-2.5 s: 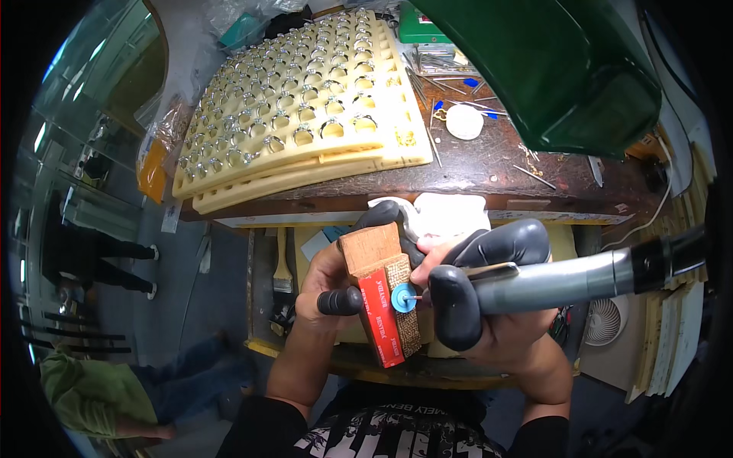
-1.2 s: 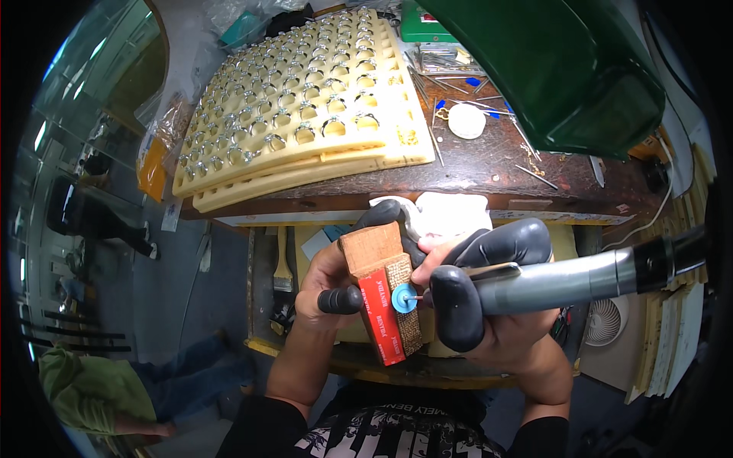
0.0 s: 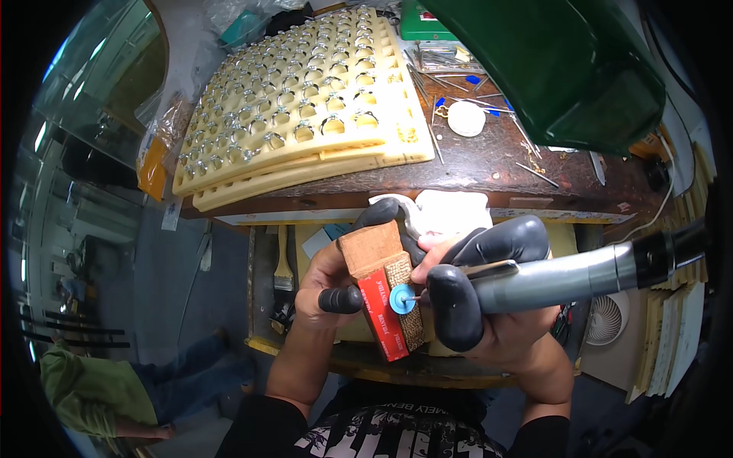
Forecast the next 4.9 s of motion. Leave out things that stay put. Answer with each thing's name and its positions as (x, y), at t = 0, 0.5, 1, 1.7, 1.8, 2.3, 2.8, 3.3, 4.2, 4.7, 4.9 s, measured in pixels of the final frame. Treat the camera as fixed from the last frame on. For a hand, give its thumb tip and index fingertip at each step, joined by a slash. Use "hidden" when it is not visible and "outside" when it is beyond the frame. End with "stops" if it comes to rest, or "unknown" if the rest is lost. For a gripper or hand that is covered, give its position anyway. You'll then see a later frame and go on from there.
left hand: (350, 299)/(379, 212) (342, 297)/(377, 214) (351, 299)/(382, 211) (351, 299)/(380, 209) (352, 295)/(380, 210) (334, 280)/(376, 218) stops

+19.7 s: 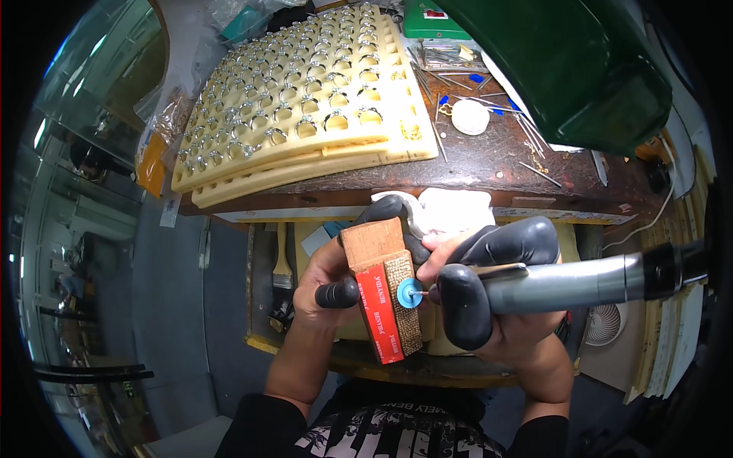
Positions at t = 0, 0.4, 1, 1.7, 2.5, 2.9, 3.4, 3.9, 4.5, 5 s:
silver rotary handpiece with blue polishing disc: (566, 285) (566, 284) (564, 285) (564, 285) (565, 284) (566, 286) (566, 288) (581, 323) (572, 326) (573, 321)

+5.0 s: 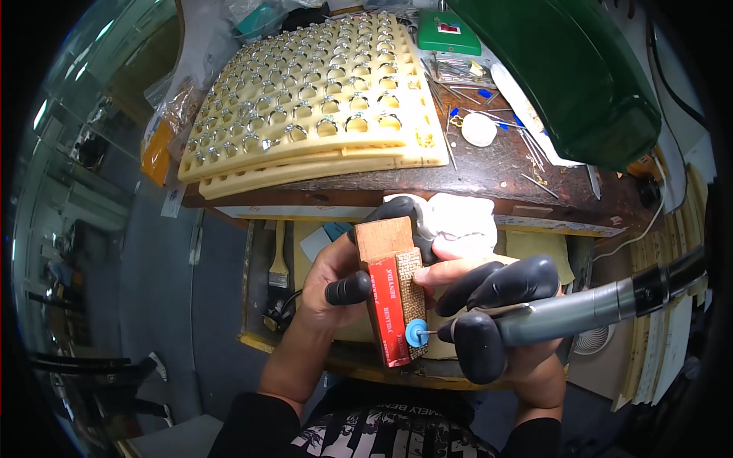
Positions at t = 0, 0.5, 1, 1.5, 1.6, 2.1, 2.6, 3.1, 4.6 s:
silver rotary handpiece with blue polishing disc: (569, 316) (582, 287) (574, 291) (570, 291) stops
right hand: (506, 337)/(431, 289) (469, 292)/(461, 274) (445, 289)/(454, 281) (442, 290)/(446, 284) (443, 290)/(445, 284) (442, 286)/(447, 276) (444, 286)/(449, 276) (445, 285)/(449, 279) (441, 292)/(447, 266)

